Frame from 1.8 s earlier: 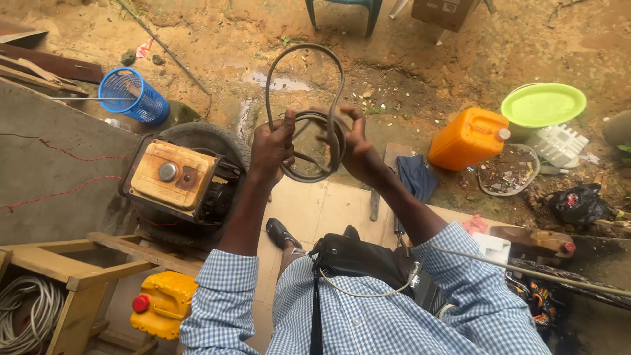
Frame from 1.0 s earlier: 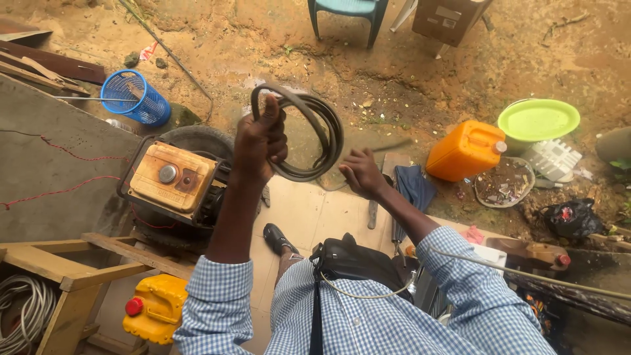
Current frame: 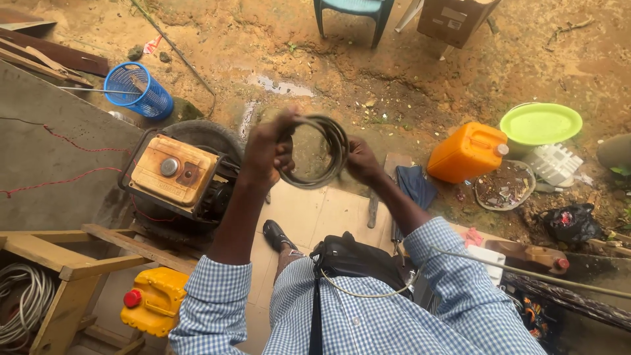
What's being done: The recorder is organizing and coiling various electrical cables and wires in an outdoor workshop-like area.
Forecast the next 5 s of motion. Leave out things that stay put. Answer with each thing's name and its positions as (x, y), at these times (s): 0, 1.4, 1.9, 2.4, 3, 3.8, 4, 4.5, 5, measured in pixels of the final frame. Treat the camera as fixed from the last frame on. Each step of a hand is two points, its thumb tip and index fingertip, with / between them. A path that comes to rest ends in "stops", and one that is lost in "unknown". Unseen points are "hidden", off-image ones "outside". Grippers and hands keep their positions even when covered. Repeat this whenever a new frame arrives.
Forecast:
dark grey coiled cable: (313, 151) (319, 156) (315, 154) (334, 166) (325, 161) (271, 140) (279, 141) (306, 150) (311, 143)
left hand: (291, 110)/(295, 133) (313, 125)/(305, 143) (279, 122)/(287, 149) (323, 145)/(322, 155) (305, 132)/(305, 154) (258, 116)/(255, 142) (268, 119)/(269, 139) (289, 128)/(290, 151) (288, 120)/(296, 138)
right hand: (336, 149)/(330, 153) (336, 144)/(348, 139) (349, 137)/(358, 143) (366, 116)/(372, 117) (366, 117)/(370, 124) (371, 137)/(369, 136) (370, 122)/(366, 127) (403, 90)/(388, 84) (388, 104)/(387, 107)

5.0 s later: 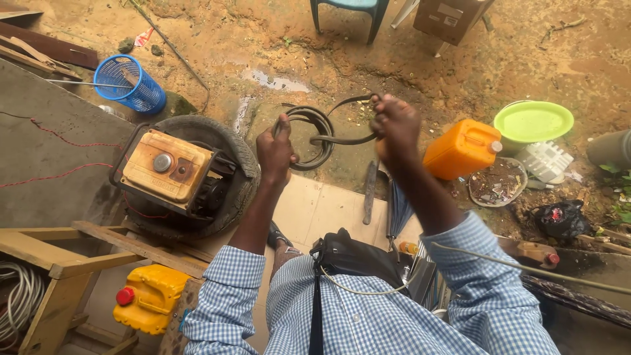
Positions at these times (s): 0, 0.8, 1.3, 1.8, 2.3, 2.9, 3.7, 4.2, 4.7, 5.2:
dark grey coiled cable: (306, 138) (308, 120) (303, 116) (290, 110) (290, 115) (281, 112) (278, 121) (298, 121) (310, 142) (316, 147)
left hand: (283, 114)/(290, 133) (268, 115)/(283, 134) (263, 113)/(278, 132) (250, 114)/(265, 132) (251, 112)/(266, 138) (246, 106)/(257, 129) (254, 106)/(262, 114) (269, 113)/(288, 111) (323, 149)/(310, 123) (301, 140)/(306, 130)
right hand: (384, 101)/(383, 104) (344, 125)/(341, 113) (324, 136)/(345, 101) (325, 167)/(311, 154) (320, 179)/(309, 151) (308, 161)/(306, 160) (321, 190)/(314, 185) (305, 182)/(305, 174) (330, 119)/(337, 114) (328, 121)/(339, 126)

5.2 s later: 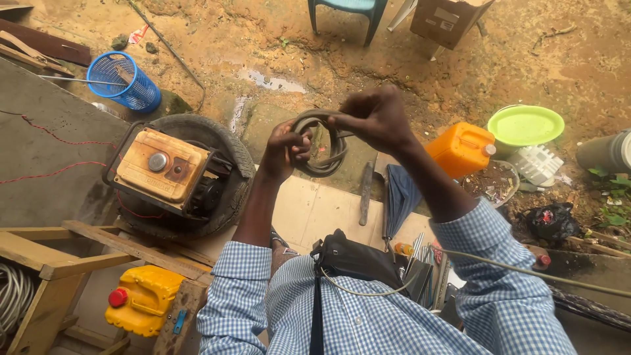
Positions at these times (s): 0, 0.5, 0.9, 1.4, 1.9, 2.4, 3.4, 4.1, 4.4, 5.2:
dark grey coiled cable: (318, 143) (321, 144) (318, 147) (332, 166) (329, 165) (326, 170) (341, 180) (312, 163) (311, 163) (310, 139)
left hand: (303, 137)/(308, 127) (302, 114)/(304, 134) (293, 118)/(304, 126) (321, 146)/(320, 154) (302, 127)/(310, 150) (304, 132)/(331, 139) (322, 142)/(343, 156) (299, 140)/(306, 141) (305, 144)/(307, 139) (297, 123)/(299, 117)
right hand: (332, 117)/(342, 122) (338, 115)/(332, 120) (320, 136)/(326, 123) (344, 165)/(338, 166) (349, 137)/(335, 155) (322, 136)/(338, 147) (337, 99)/(355, 117) (343, 128)/(352, 124) (343, 122)/(354, 125) (334, 104)/(319, 101)

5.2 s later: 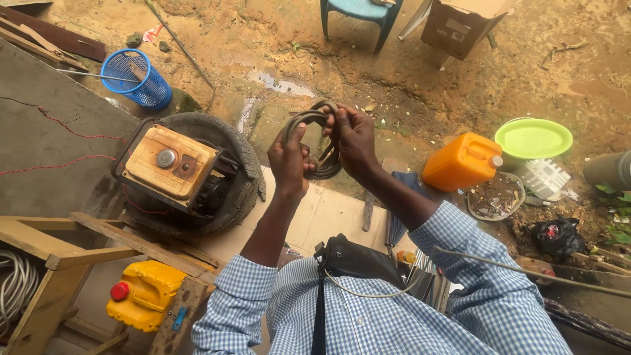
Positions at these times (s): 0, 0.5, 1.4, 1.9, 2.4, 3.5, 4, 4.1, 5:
dark grey coiled cable: (314, 143) (316, 147) (315, 150) (323, 157) (306, 147) (293, 167) (303, 154) (310, 153) (313, 142)
left hand: (301, 126)/(303, 121) (299, 128)/(303, 126) (285, 134)/(302, 132) (293, 138)/(306, 140) (279, 134)/(282, 148) (282, 162)/(293, 152) (287, 152)/(294, 136) (298, 146)/(301, 134) (292, 123)/(298, 124)
right hand: (338, 109)/(324, 106) (321, 142)/(324, 132) (334, 152)/(321, 141) (352, 164)/(336, 159) (330, 158)/(320, 153) (339, 153)/(336, 160) (352, 130)/(348, 134) (357, 116)/(347, 121) (326, 135)/(329, 120)

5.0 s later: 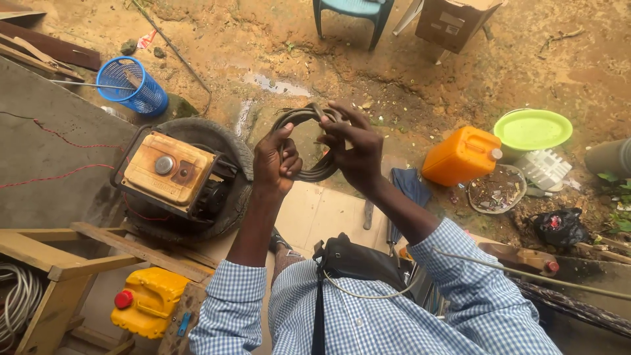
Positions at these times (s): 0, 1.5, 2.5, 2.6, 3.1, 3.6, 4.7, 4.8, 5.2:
dark grey coiled cable: (308, 144) (254, 162) (75, 242) (46, 255) outside outside outside outside outside
left hand: (287, 126)/(293, 127) (242, 135)/(243, 139) (162, 213)/(157, 197) (149, 219)/(139, 201) (105, 240)/(98, 228) (89, 269)/(83, 263) (17, 331)/(13, 330) (16, 328)/(15, 326) (21, 322)/(17, 322)
right hand: (321, 137)/(323, 122) (284, 178)/(287, 155) (193, 182)/(193, 179) (177, 188)/(177, 184) (137, 210)/(133, 200) (109, 229)/(109, 223) (21, 280)/(30, 279) (28, 279)/(32, 281) (38, 278)/(40, 284)

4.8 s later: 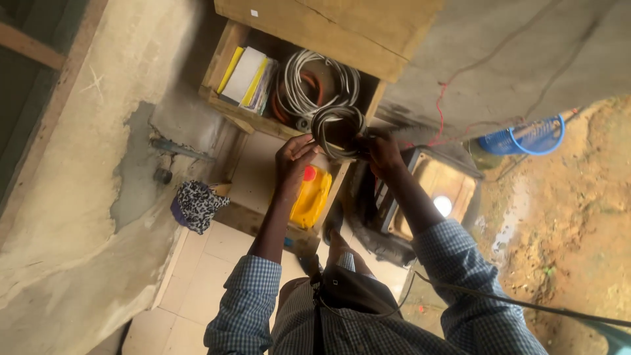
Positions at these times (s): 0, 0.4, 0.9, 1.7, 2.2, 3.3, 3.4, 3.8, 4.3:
dark grey coiled cable: (339, 131) (323, 83) (318, 80) (291, 63) stops
left hand: (315, 149)/(311, 136) (311, 132)/(305, 117) (311, 128)/(305, 113) (313, 135)/(308, 123) (311, 147)/(307, 133) (256, 178)/(250, 166) (245, 195)/(237, 183) (232, 309)/(212, 307) outside
right hand: (358, 134)/(354, 135) (340, 109)/(333, 109) (329, 103)/(328, 104) (334, 127)/(331, 123) (324, 138)/(322, 140) (274, 174)/(273, 175) (260, 188)/(259, 189) (226, 298)/(229, 298) outside

